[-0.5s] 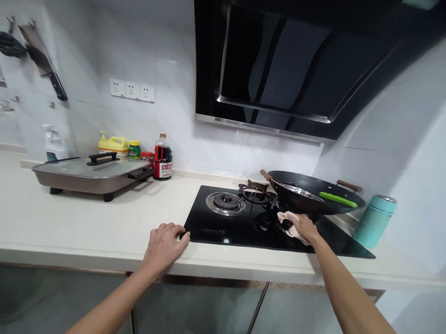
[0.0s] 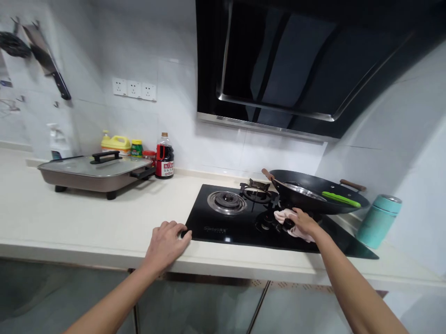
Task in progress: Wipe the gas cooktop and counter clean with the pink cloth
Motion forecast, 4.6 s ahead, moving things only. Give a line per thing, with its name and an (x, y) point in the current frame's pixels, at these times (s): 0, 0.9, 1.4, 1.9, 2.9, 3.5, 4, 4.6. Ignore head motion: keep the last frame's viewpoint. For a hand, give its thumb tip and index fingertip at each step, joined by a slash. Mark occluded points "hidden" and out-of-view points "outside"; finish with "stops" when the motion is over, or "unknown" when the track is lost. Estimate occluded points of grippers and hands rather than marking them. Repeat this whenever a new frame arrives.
pink cloth: (290, 224) (259, 213) (235, 230) (263, 237) (202, 248) (336, 253) (358, 265) (280, 265)
right hand: (290, 213)/(293, 211) (251, 211)/(256, 210) (220, 232)/(228, 228) (263, 244)/(260, 229) (205, 264)/(209, 242) (338, 254)/(343, 249) (354, 267)/(368, 260) (268, 289)/(291, 270)

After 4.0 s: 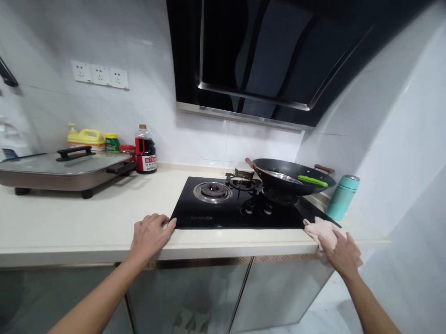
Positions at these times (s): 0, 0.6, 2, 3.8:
pink cloth: (325, 236) (261, 243) (211, 246) (98, 254)
left hand: (175, 219)/(170, 227) (176, 220)/(172, 225) (183, 227)/(184, 216) (79, 284)/(97, 242)
right hand: (322, 237)/(332, 231) (251, 264)/(270, 246) (194, 262)/(198, 240) (268, 255)/(267, 234)

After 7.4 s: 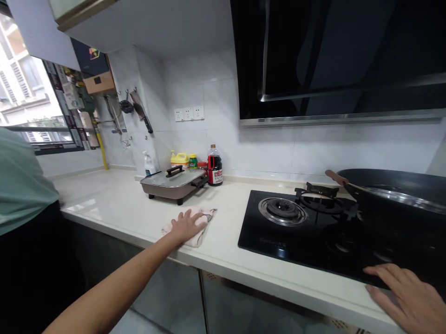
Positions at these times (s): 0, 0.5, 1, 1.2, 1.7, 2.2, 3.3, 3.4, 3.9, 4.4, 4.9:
pink cloth: (195, 226) (231, 239) (254, 222) (266, 233) (308, 259) (269, 238) (310, 243) (316, 253) (308, 264) (345, 274) outside
left hand: (205, 222)/(203, 214) (235, 223)/(234, 226) (266, 220)/(262, 214) (285, 235)/(280, 227) (331, 275)/(328, 261) (283, 238)/(277, 235) (335, 248)/(329, 243) (344, 265)/(340, 258) (257, 235)/(256, 222) (247, 246)/(248, 234) (248, 253)/(248, 236)
right hand: (370, 288)/(363, 275) (369, 283)/(362, 273) (372, 280)/(365, 272) (371, 280)/(364, 271) (372, 281)/(364, 271) (366, 279)/(363, 271) (371, 272)/(364, 269) (370, 271)/(364, 270) (311, 251)/(310, 233) (325, 264)/(321, 257) (417, 259)/(414, 255)

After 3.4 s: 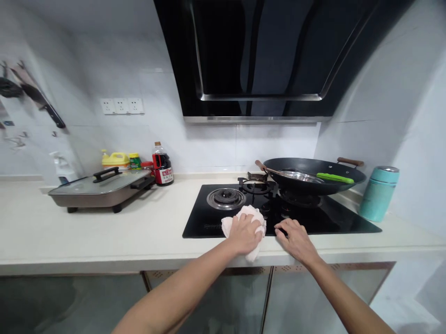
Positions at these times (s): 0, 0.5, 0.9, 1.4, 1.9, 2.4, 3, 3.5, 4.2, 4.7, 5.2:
pink cloth: (245, 228) (238, 238) (261, 237) (315, 229) (304, 219) (290, 209) (272, 203) (251, 202) (248, 228) (285, 213) (277, 219)
left hand: (261, 231)/(260, 227) (200, 226)/(201, 215) (190, 239)/(193, 228) stops
right hand: (276, 230)/(274, 231) (240, 227)/(241, 213) (248, 234)/(248, 230) (301, 215)/(301, 213) (297, 209)/(297, 205) (287, 198)/(285, 202) (272, 204)/(268, 200) (248, 203)/(248, 198) (243, 233)/(239, 222) (292, 199)/(289, 194) (266, 201)/(270, 205)

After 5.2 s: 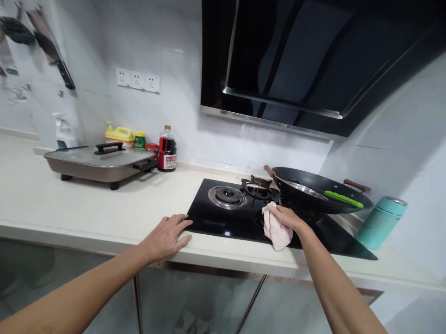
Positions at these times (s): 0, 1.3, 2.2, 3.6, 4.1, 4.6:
pink cloth: (277, 227) (306, 251) (312, 248) (226, 254) (328, 255) hidden
right hand: (269, 207)/(271, 212) (306, 246)/(292, 229) (309, 244)/(298, 232) (215, 261)/(212, 234) (316, 238)/(316, 229) unknown

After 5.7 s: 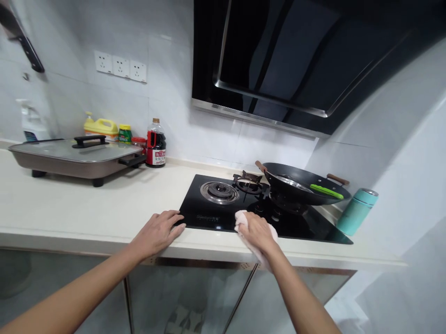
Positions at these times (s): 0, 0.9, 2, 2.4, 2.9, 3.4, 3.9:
pink cloth: (252, 234) (238, 210) (279, 231) (263, 216) (268, 234) (307, 239) (248, 242)
right hand: (241, 225)/(241, 219) (233, 198)/(237, 193) (277, 213)/(273, 209) (265, 199)/(260, 199) (262, 224)/(262, 215) (305, 228)/(306, 222) (242, 231)/(238, 223)

